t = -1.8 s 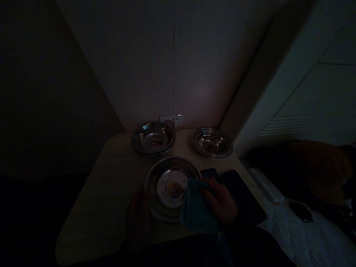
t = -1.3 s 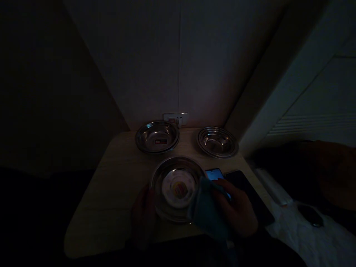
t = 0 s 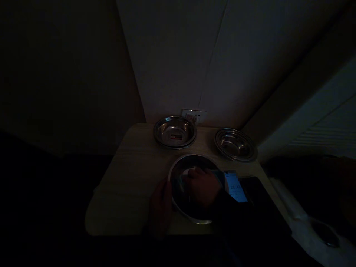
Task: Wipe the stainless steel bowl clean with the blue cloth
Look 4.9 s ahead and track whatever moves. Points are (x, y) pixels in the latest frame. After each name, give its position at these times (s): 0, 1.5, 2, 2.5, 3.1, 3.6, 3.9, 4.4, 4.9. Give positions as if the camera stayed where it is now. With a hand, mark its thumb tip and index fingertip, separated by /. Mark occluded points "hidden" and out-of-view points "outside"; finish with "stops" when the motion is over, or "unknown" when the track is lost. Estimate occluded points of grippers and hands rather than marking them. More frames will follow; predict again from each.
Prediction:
large stainless steel bowl with round sticker: (195, 188) (196, 185) (195, 187) (194, 188) (195, 188) (192, 185) (190, 183) (192, 184) (191, 181)
blue cloth: (188, 187) (179, 183) (171, 184) (188, 190) (189, 189) (183, 184) (184, 186) (179, 179) (176, 179)
right hand: (186, 186)/(184, 184) (177, 181)/(170, 174) (171, 185)/(163, 179) (172, 206)/(159, 200) (174, 207)/(163, 197) (172, 189)/(165, 185) (171, 190)/(165, 187) (175, 178)/(169, 170) (175, 181)/(169, 171)

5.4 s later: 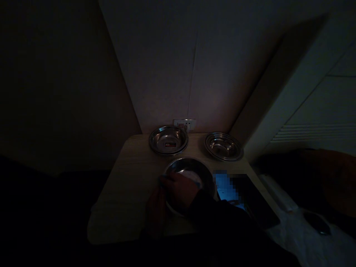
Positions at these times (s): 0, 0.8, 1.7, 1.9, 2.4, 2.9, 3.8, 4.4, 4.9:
blue cloth: (170, 185) (180, 179) (180, 187) (181, 190) (187, 192) (192, 182) (200, 189) (200, 188) (198, 186)
left hand: (164, 186)/(167, 182) (165, 188)/(169, 183) (158, 188)/(163, 188) (161, 187)/(165, 183) (159, 189)/(160, 182) (163, 190)/(164, 183) (161, 193)/(161, 185) (161, 193)/(161, 184) (160, 192)/(158, 183)
right hand: (164, 186)/(158, 177) (178, 165)/(175, 161) (165, 198)/(158, 191) (176, 213)/(165, 211) (177, 222)/(167, 215) (177, 200)/(171, 195) (178, 202)/(174, 201) (177, 202)/(172, 198) (177, 200)/(172, 196)

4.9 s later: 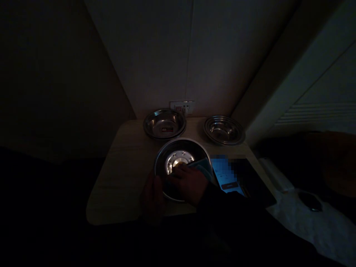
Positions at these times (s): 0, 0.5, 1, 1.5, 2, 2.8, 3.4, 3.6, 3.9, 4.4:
large stainless steel bowl with round sticker: (183, 169) (183, 172) (182, 174) (182, 176) (184, 175) (181, 174) (186, 176) (180, 174) (182, 171) (180, 170)
blue cloth: (196, 171) (199, 170) (182, 174) (181, 179) (190, 170) (186, 168) (206, 177) (194, 184) (194, 188) (196, 192)
left hand: (157, 177)/(156, 169) (158, 174)/(160, 169) (156, 173)/(161, 170) (154, 175)/(158, 171) (157, 175)/(161, 171) (155, 175)/(160, 170) (158, 182)/(158, 174) (152, 184)/(150, 177) stops
right hand: (174, 185)/(169, 181) (181, 184)/(180, 184) (167, 184)/(162, 183) (172, 201)/(164, 199) (173, 174)/(172, 173) (174, 171)/(172, 169) (186, 191)/(183, 191) (177, 194)/(172, 192) (173, 195)/(169, 191) (179, 197)/(176, 193)

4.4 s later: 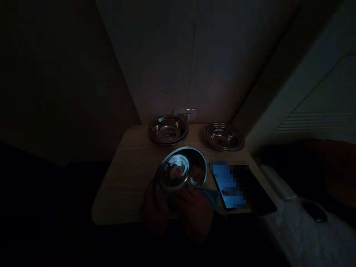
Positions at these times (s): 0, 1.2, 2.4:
blue cloth: (196, 195) (191, 188) (198, 175)
left hand: (155, 187)/(154, 179) (155, 187)/(154, 183) (157, 176)/(159, 171)
right hand: (180, 200)/(176, 196) (169, 192)/(166, 185) (182, 175)/(178, 166)

